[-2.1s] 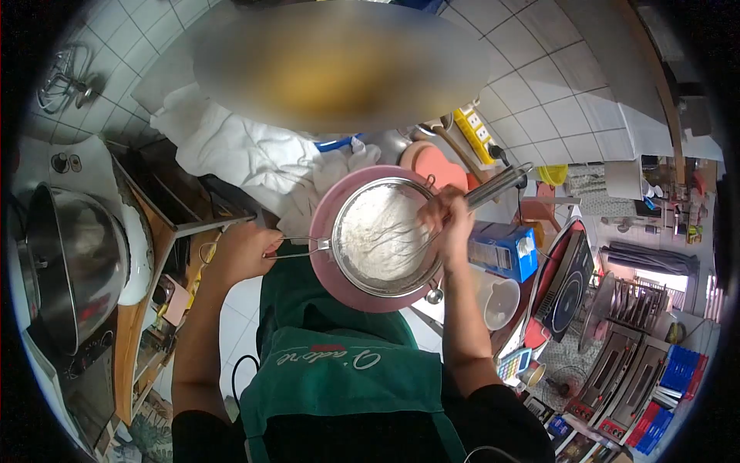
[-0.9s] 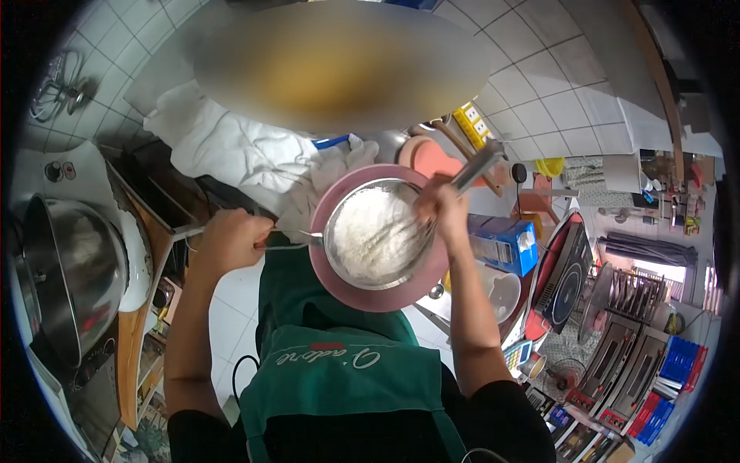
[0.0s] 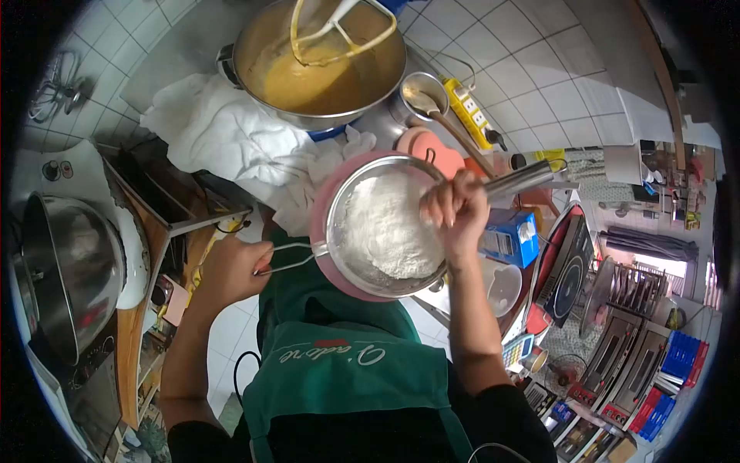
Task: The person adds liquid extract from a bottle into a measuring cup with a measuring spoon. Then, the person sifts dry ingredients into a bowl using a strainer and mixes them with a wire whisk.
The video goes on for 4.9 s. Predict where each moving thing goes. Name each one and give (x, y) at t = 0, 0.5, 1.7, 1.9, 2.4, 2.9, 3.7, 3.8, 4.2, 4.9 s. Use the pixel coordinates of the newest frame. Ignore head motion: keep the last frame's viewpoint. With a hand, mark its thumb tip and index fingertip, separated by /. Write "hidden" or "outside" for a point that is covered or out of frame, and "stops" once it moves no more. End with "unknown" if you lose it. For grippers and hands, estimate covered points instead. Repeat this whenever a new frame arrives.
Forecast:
wire whisk: (460, 199) (469, 215) (490, 215) (474, 223) (435, 295) (426, 280) (393, 318) (404, 278) (387, 316) (390, 313)
left hand: (259, 267)/(252, 265) (263, 278)/(254, 275) (264, 276)/(252, 275) (264, 276)/(252, 275) (273, 285)/(264, 283) (269, 286)/(260, 285) (274, 290)/(267, 288) (273, 289)/(265, 289) (268, 293)/(261, 291) (262, 291)/(255, 288)
right hand: (475, 178)/(467, 198) (492, 186)/(483, 205) (513, 188)/(494, 208) (509, 189)/(492, 209) (429, 282)/(425, 259) (417, 287)/(407, 259) (392, 295)/(384, 266) (405, 288)/(399, 262) (394, 296)/(386, 264) (396, 297)/(388, 270)

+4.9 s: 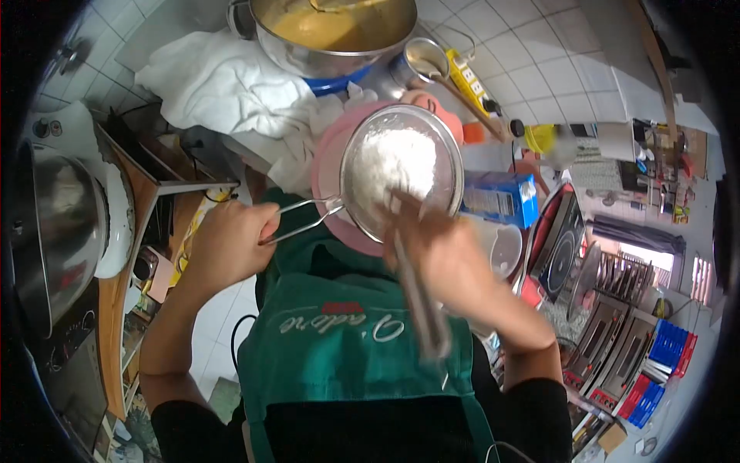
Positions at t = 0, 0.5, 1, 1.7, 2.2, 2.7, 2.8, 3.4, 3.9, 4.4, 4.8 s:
metal mesh strainer: (402, 174) (396, 177) (384, 169) (377, 167) (386, 180) (394, 170) (394, 165) (388, 153) (369, 150) (408, 178) (392, 176)
wire whisk: (405, 255) (416, 220) (420, 237) (399, 270) (393, 244) (417, 212) (426, 216) (427, 214) (420, 208) (410, 260) (425, 267)
left hand: (259, 238)/(252, 233) (254, 238)/(243, 233) (255, 244)/(245, 239) (256, 244)/(246, 240) (263, 247)/(250, 248) (360, 198)/(353, 197) (362, 197)/(356, 196) (349, 192)/(342, 189) (327, 193)/(316, 191) (298, 269)/(280, 268) (286, 271)/(274, 271)
right hand: (411, 237)/(402, 208) (418, 238)/(413, 218) (407, 234)/(401, 209) (399, 246)/(389, 221) (400, 242)/(402, 228) (387, 230)/(398, 219) (395, 238)/(406, 226) (405, 233)/(418, 213) (410, 224)/(421, 208) (423, 251)/(421, 225) (425, 247)/(413, 219)

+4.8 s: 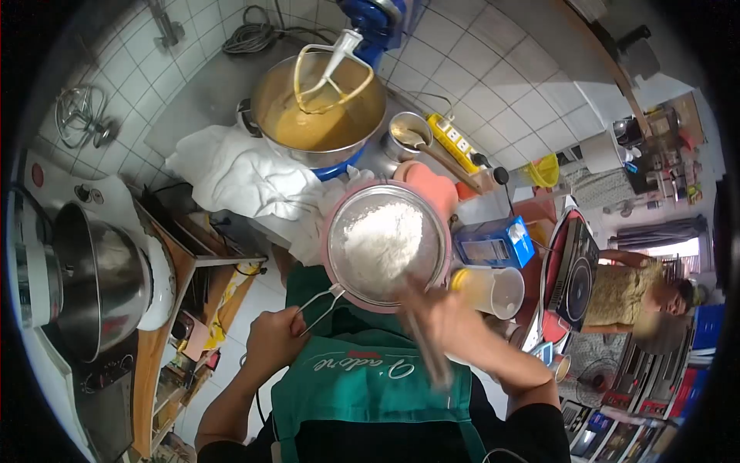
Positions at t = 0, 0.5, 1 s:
wire whisk: (413, 315) (388, 328) (397, 277)
right hand: (411, 299)/(398, 277) (389, 313)/(374, 292) (394, 276)/(386, 259)

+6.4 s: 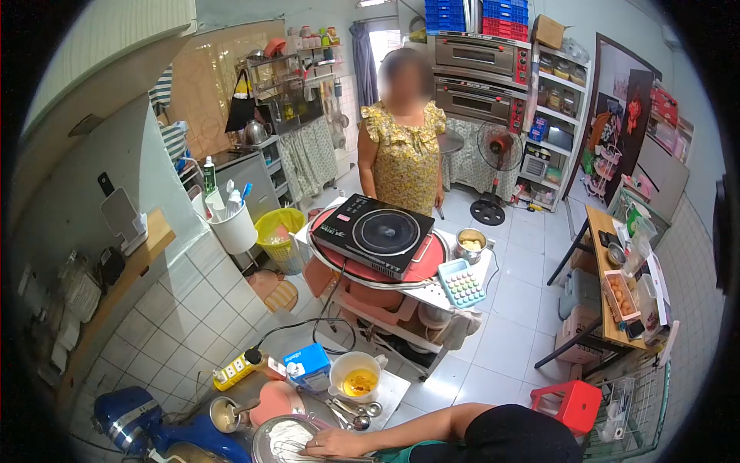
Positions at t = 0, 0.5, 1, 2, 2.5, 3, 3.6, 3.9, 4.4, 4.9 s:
wire whisk: hidden hidden hidden (313, 462) outside outside (313, 455) outside outside outside

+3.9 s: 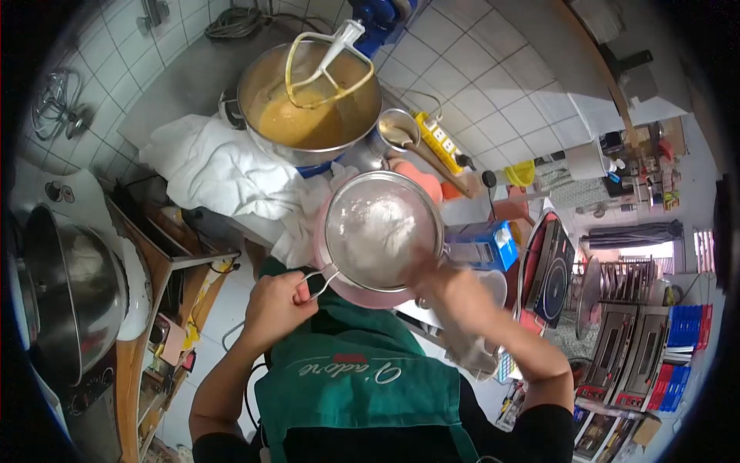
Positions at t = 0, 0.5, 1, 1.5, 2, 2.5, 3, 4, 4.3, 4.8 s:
metal mesh strainer: (383, 231) (400, 234) (393, 229) (374, 216) (398, 229) (376, 213) (391, 221) (396, 213) (401, 216) (399, 206)
wire whisk: (434, 295) (426, 308) (437, 272) (429, 292) (438, 288) (446, 271) (430, 294) (455, 288) (461, 259) (456, 263)
left hand: (317, 305)/(306, 302) (317, 301)/(305, 297) (318, 303)/(307, 298) (308, 293)/(297, 291) (315, 286)/(297, 287) (314, 289)/(302, 286) (320, 291)/(302, 293) (326, 290)/(314, 289) stops
right hand: (429, 281)/(416, 269) (425, 287)/(410, 273) (420, 282)/(409, 269) (424, 270)/(414, 257) (426, 274)/(414, 258) (433, 256)/(422, 244) (420, 278)/(411, 267) (427, 264)/(418, 255) (433, 272)/(422, 257) (438, 258)/(433, 235)

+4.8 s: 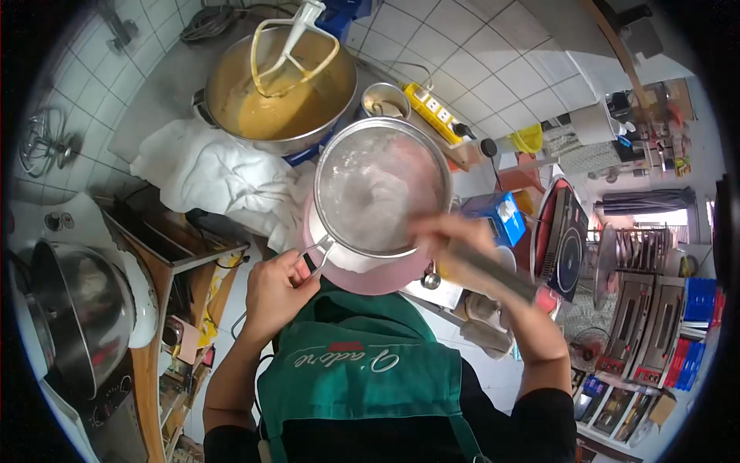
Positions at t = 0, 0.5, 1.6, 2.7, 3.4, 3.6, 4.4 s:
metal mesh strainer: (382, 188) (240, 156) (148, 143) (169, 75) stops
wire whisk: (449, 245) (473, 278) (399, 242) (411, 268) (443, 275) (519, 211) outside
pink plastic bowl: (369, 225) (369, 225) (369, 225) (373, 223) (383, 215) (395, 175) (282, 46)
white towel: (216, 177) (216, 177) (216, 177) (175, 149) (177, 149) (170, 150) (133, 140)
left hand: (315, 280)/(301, 281) (205, 296)/(191, 311) (170, 219)/(169, 218) (161, 127)/(145, 125) (175, 135)/(160, 134) (175, 127)/(164, 129) (173, 38)/(192, 68)
right hand: (428, 241)/(421, 216) (470, 275)/(484, 246) (390, 238)/(391, 222) (421, 271)/(425, 268) (452, 259)/(440, 261) (534, 174)/(523, 183) outside

